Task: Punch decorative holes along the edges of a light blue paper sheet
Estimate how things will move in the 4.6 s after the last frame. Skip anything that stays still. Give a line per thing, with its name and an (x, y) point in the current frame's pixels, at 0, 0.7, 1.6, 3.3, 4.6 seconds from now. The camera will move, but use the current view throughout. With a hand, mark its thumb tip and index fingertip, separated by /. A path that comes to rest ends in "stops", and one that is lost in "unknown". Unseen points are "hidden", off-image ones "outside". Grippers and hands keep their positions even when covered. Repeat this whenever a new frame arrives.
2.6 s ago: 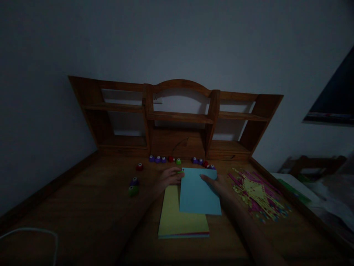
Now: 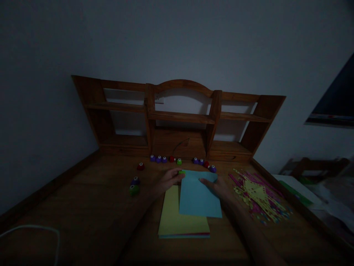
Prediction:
light blue paper sheet: (200, 194) (199, 194) (201, 191) (201, 184) (210, 170)
green craft punch: (181, 174) (181, 174) (180, 172) (182, 174) (172, 175)
left hand: (185, 176)/(186, 173) (186, 176)/(184, 174) (184, 172)/(185, 170) (185, 176)/(188, 175) (178, 171)/(177, 172)
right hand: (203, 179)/(204, 180) (203, 179)/(203, 179) (204, 177)/(204, 178) (208, 173)/(209, 173) (213, 171)/(209, 169)

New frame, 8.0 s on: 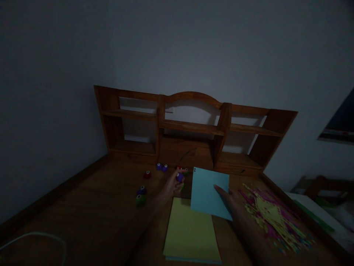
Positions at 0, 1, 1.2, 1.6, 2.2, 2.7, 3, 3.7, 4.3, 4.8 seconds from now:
light blue paper sheet: (211, 193) (209, 194) (209, 193) (209, 196) (208, 200) (208, 203) stops
purple craft punch: (180, 177) (187, 181) (187, 181) (187, 182) (189, 184) stops
left hand: (181, 169)/(187, 172) (189, 182)/(191, 181) (188, 183)/(190, 182) (190, 184)/(191, 183) (192, 189)/(192, 186) stops
right hand: (218, 187)/(217, 186) (217, 187)/(217, 192) (218, 187)/(217, 191) (216, 188)/(216, 193) (214, 191)/(213, 193) stops

